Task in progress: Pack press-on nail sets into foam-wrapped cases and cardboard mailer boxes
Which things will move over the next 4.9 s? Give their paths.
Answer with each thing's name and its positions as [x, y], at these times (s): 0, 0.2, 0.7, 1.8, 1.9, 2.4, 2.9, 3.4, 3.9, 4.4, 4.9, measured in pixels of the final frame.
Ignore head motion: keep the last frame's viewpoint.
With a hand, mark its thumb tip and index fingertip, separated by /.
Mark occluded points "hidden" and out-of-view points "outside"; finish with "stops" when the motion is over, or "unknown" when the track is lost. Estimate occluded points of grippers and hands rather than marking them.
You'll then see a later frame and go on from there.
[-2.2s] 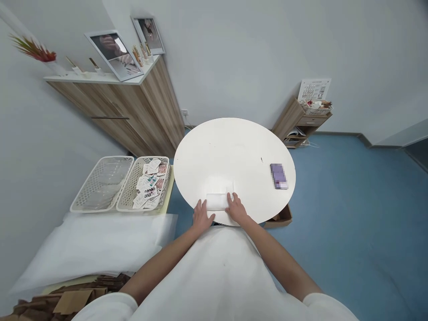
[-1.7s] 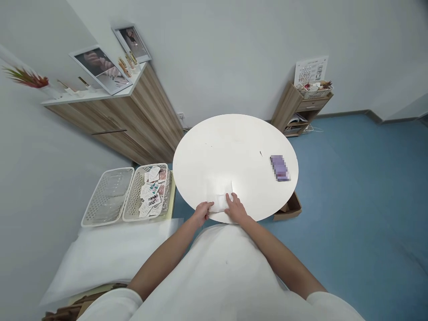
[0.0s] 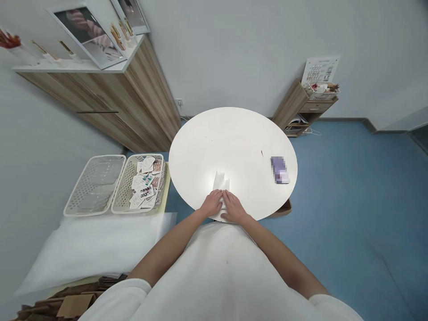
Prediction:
white foam-wrapped nail case: [221, 188] [222, 192] [221, 197] [221, 194] [221, 193] [214, 190] [188, 164] stops
left hand: [220, 203]/[225, 194] [217, 202]/[220, 189] [215, 204]/[219, 199] [216, 199]/[210, 195] [216, 200]/[212, 196] [209, 195]/[207, 192] [183, 174]/[183, 169] [182, 174]/[183, 168] [190, 193]/[187, 184] [198, 222]/[198, 217] [156, 271]/[157, 259]
right hand: [222, 214]/[223, 192] [223, 213]/[220, 196] [224, 207]/[225, 206] [226, 209]/[225, 197] [227, 209]/[225, 197] [219, 199]/[218, 191] [189, 178]/[191, 170] [191, 180]/[191, 170] [206, 186]/[205, 177] [212, 210]/[208, 208] [166, 245]/[163, 243]

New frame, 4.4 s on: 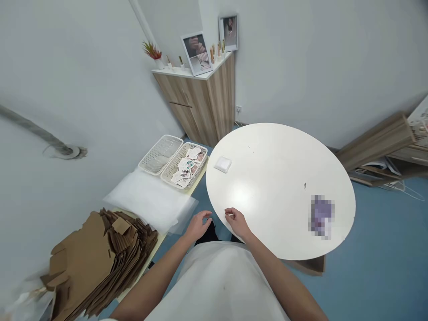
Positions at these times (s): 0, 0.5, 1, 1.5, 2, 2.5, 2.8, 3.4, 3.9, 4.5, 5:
brown cardboard mailer box: [82, 259] [82, 259] [82, 259] [82, 259] [87, 259] [81, 259] [96, 259] [115, 260] [178, 234] [252, 209] [256, 200]
left hand: [212, 219]/[214, 215] [169, 237]/[172, 229] [93, 288]/[92, 276] [92, 292]/[98, 292] [88, 293]/[97, 292] [56, 315]/[68, 308] [87, 309]/[98, 304] [77, 312]/[70, 305] [135, 254]/[136, 245] [228, 206]/[227, 199] [232, 195]/[232, 189]
right hand: [228, 216]/[225, 212] [182, 223]/[181, 219] [111, 265]/[112, 249] [105, 269]/[109, 252] [106, 302]/[99, 295] [83, 308]/[91, 278] [102, 267]/[114, 251] [140, 256]/[143, 252] [205, 235]/[204, 229] [280, 236]/[274, 228] [276, 228]/[274, 218]

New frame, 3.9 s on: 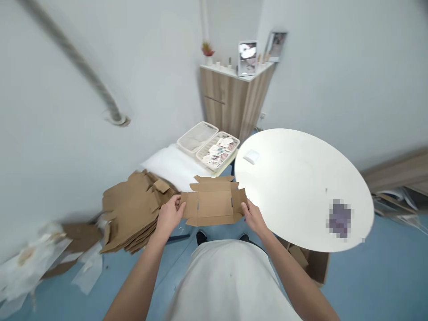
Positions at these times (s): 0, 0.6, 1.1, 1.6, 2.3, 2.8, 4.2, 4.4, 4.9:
brown cardboard mailer box: [213, 202] [279, 198] [282, 191] [282, 191] [282, 190] [274, 195] [269, 194] stops
left hand: [185, 204]/[183, 199] [259, 188]/[256, 184] [259, 182]/[260, 178] [262, 205]/[268, 201] [269, 198]/[278, 182] [259, 204]/[272, 192] [256, 198]/[256, 190] [256, 197]/[255, 191] [249, 194]/[250, 192]
right hand: [243, 203]/[239, 200] [304, 223]/[297, 217] [299, 217]/[297, 210] [306, 200]/[312, 199] [303, 192]/[299, 195] [284, 204]/[295, 195] [265, 217]/[275, 195] [263, 218]/[275, 195] [260, 218]/[274, 195]

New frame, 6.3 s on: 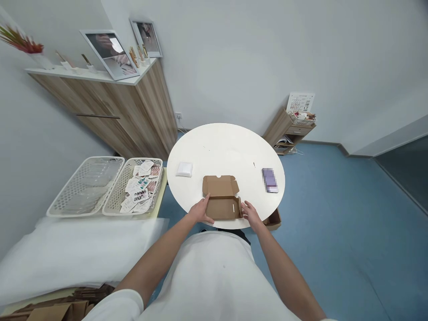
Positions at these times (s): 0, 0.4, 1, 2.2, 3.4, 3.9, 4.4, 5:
white foam-wrapped nail case: [185, 169] [185, 169] [185, 169] [185, 169] [185, 169] [191, 174] [239, 169] [248, 174]
brown cardboard mailer box: [221, 199] [221, 199] [226, 200] [239, 174] stops
left hand: [213, 224]/[210, 194] [215, 226]/[210, 196] [220, 225]/[214, 197] [233, 194]/[225, 181] [179, 175]/[175, 169] [188, 181]/[187, 178] [231, 181]/[228, 175] [239, 192]/[237, 185]
right hand: [244, 203]/[244, 201] [234, 211]/[235, 209] [238, 215]/[240, 210] [248, 193]/[251, 186] [194, 178]/[198, 174] [198, 179]/[199, 178] [241, 180]/[240, 177] [246, 190]/[241, 185]

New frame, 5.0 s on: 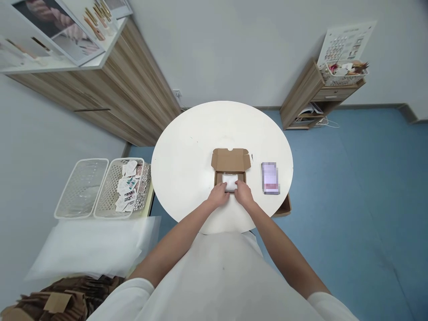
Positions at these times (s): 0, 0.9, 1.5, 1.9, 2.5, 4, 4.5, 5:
white foam-wrapped nail case: [230, 182] [215, 203] [215, 203] [215, 203] hidden hidden hidden hidden
brown cardboard mailer box: [230, 171] [228, 175] [222, 184] [223, 181] [224, 196] [222, 187] stops
left hand: [228, 194]/[228, 185] [216, 191]/[214, 184] [198, 178]/[203, 180] [197, 171]/[206, 172] [202, 194]/[211, 193] [205, 196]/[206, 187] [207, 189]/[206, 185] [199, 185]/[206, 190]
right hand: [238, 191]/[233, 184] [239, 193]/[241, 186] [248, 174]/[246, 174] [248, 167]/[237, 168] [250, 191]/[238, 190] [239, 192]/[237, 192] [235, 181]/[243, 190] [237, 183]/[233, 182]

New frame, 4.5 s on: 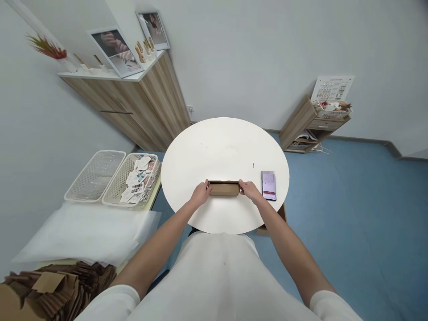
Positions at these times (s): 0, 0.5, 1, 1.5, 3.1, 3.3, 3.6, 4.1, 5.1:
brown cardboard mailer box: [224, 188] [223, 189] [220, 192] [218, 204] [278, 225] [279, 219] [273, 214] [273, 214] hidden
left hand: [212, 187]/[211, 184] [206, 182]/[211, 188] [210, 189]/[211, 187] [197, 215]/[200, 201] [300, 233]/[294, 218] [298, 231]/[289, 212] [284, 238]/[277, 226] [231, 239]/[227, 227] [117, 249]/[121, 240]
right hand: [238, 181]/[245, 190] [240, 183]/[236, 184] [237, 190]/[237, 185] [222, 223]/[226, 211] [311, 243]/[319, 237] [311, 241]/[317, 233] [294, 243]/[293, 234] [248, 234]/[244, 227] [138, 215]/[139, 209]

